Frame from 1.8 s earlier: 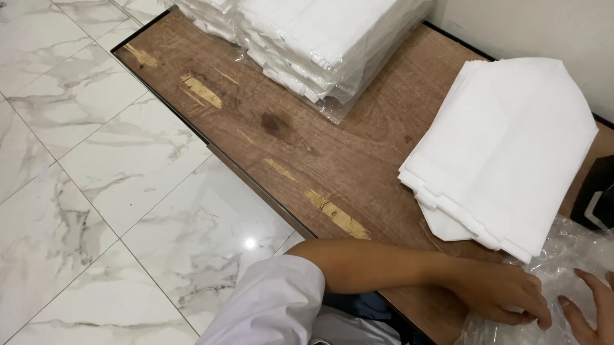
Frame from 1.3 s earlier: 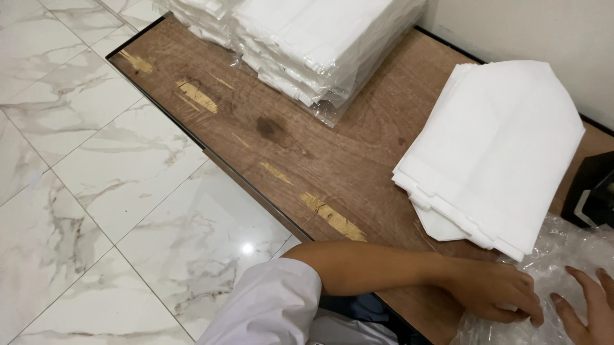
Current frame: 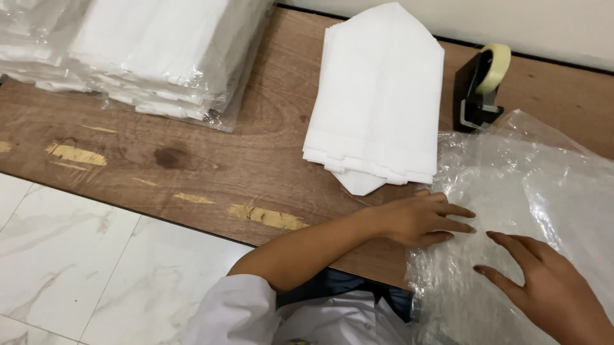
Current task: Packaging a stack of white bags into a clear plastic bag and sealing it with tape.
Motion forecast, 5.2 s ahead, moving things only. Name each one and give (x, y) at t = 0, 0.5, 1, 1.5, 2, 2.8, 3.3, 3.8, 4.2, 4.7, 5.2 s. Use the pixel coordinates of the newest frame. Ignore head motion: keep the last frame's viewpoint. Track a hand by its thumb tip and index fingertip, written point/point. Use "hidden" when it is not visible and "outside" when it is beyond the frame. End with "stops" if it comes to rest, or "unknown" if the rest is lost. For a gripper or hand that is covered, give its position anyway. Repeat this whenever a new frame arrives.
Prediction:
clear plastic bag: (528, 225) (528, 225) (549, 232) (561, 235) (575, 248) outside outside (328, 33) (217, 20) (262, 39) (271, 40)
left hand: (451, 238)/(472, 231) (451, 239)/(475, 230) (451, 238)/(471, 227) (456, 250)/(470, 231) (466, 259)/(478, 249) (457, 130)/(438, 113) (467, 88)/(463, 90) outside (268, 114)/(263, 118) (317, 131)/(322, 135) (305, 106)/(304, 88)
right hand: (482, 270)/(493, 232) (484, 255)/(482, 226) (516, 233)/(515, 227) (538, 224)/(534, 219) (551, 225)/(566, 219) (545, 283)/(566, 286) (606, 212)/outside (508, 59)/(605, 90) (397, 17)/(398, 13) (401, 61)/(407, 42) (380, 58)/(384, 62)

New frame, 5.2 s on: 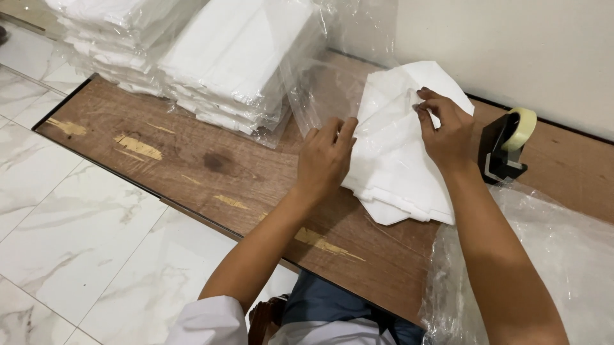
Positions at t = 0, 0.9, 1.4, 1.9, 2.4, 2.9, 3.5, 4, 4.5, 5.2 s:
clear plastic bag: (345, 81) (360, 85) (362, 79) (360, 81) (361, 81) (360, 81) (354, 84) (354, 94) stops
left hand: (352, 135)/(355, 121) (396, 157)/(390, 153) (388, 126)/(387, 126) (387, 135)/(387, 135) (384, 138)/(381, 139) (382, 140)/(380, 144) (383, 138)/(379, 141) (393, 136)/(373, 111) (382, 130)/(365, 113) (365, 128)/(362, 115)
right hand: (420, 106)/(424, 110) (407, 119)/(411, 116) (400, 130)/(405, 130) (398, 134)/(403, 134) (393, 138)/(392, 133) (406, 127)/(406, 123) (411, 121)/(412, 115) (421, 162)/(416, 162) (465, 149)/(472, 137) (441, 144)/(458, 150)

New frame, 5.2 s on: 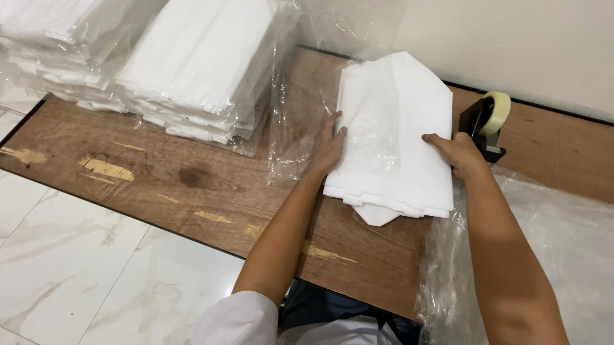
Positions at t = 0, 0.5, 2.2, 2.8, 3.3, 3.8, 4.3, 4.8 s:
stack of white bags: (393, 138) (393, 136) (487, 127) (473, 199) (463, 253) (449, 247) (439, 247) (445, 228)
clear plastic bag: (333, 94) (334, 90) (330, 89) (324, 97) (353, 89) (352, 79) (365, 81) (357, 79)
left hand: (344, 126)/(340, 112) (345, 131)/(342, 114) (370, 120)/(357, 113) (380, 159)/(382, 138) (378, 159)/(389, 137) (386, 107)/(387, 114) (395, 90)/(398, 116) (367, 120)/(367, 116)
right hand: (422, 136)/(440, 139) (422, 129)/(425, 139) (521, 127)/(547, 78) unknown

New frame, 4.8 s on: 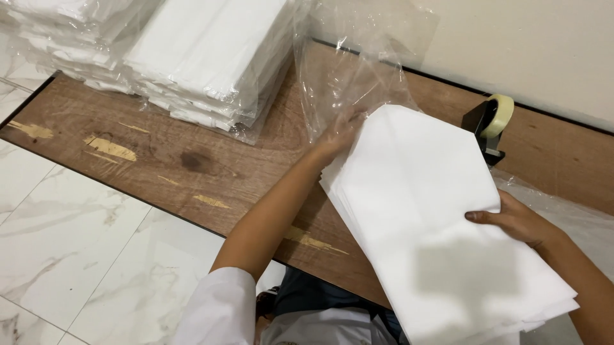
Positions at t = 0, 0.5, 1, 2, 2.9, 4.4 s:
stack of white bags: (436, 225) (443, 216) (435, 216) (431, 221) (429, 223) (420, 200)
clear plastic bag: (360, 72) (356, 69) (354, 74) (360, 73) (362, 71) (374, 82)
left hand: (366, 114)/(367, 110) (334, 150)/(345, 141) (339, 177)/(341, 162) (346, 127)/(342, 125) (352, 117)/(365, 100) (369, 169)/(328, 134)
right hand: (467, 217)/(458, 194) (476, 214)/(468, 191) (462, 209)/(456, 189) (459, 213)/(452, 190) (457, 214)/(449, 193) (450, 194)/(449, 177)

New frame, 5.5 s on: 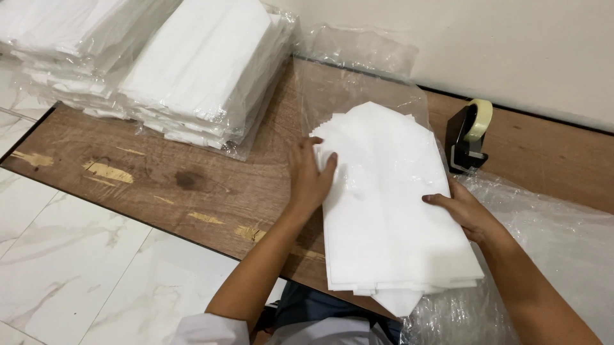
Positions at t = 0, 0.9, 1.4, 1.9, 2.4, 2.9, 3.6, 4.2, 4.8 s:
stack of white bags: (390, 203) (364, 165) (361, 161) (359, 150) (361, 144) (361, 144) (350, 134) (341, 132) (340, 132)
clear plastic bag: (369, 107) (352, 113) (350, 112) (351, 109) (356, 109) (355, 110) (348, 110) (342, 111) (340, 113)
left hand: (340, 161)/(326, 145) (340, 245)/(317, 182) (326, 234)/(323, 187) (326, 217)/(321, 182) (332, 212)/(316, 172) (327, 209)/(314, 177) (318, 205)/(306, 171) (304, 205)/(295, 168) (296, 200)/(302, 171)
right hand: (423, 197)/(427, 179) (394, 168)/(410, 156) (406, 239)/(398, 182) (408, 215)/(401, 169) (408, 202)/(418, 151) (419, 209)/(427, 168) (404, 190)/(402, 149) (396, 196)/(401, 146) (392, 195)/(390, 154)

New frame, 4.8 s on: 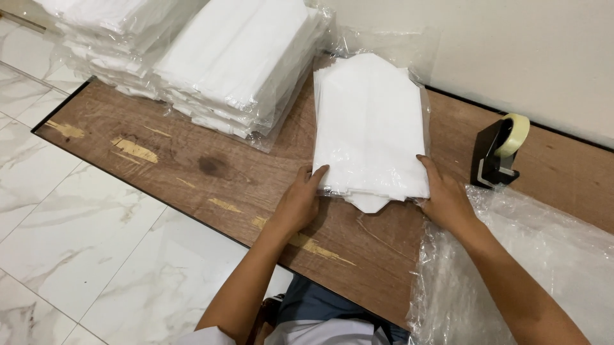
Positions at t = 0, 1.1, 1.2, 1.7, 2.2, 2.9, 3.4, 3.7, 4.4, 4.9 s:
clear plastic bag: (372, 113) (371, 112) (372, 114) (372, 119) (370, 127) stops
left hand: (318, 195)/(327, 168) (318, 186)/(324, 155) (314, 186)/(320, 156) (324, 182)/(314, 151) (312, 191)/(314, 155) (311, 175)/(313, 169) (315, 177)/(314, 165) (320, 187)/(314, 159) (320, 182)/(314, 167) (321, 178)/(313, 165)
right hand: (416, 201)/(418, 160) (412, 188)/(419, 155) (412, 189)/(422, 154) (404, 196)/(419, 157) (410, 203)/(418, 167) (410, 199)/(419, 164) (414, 189)/(423, 165) (419, 198)/(426, 160) (424, 195)/(421, 167) (420, 193)/(420, 166)

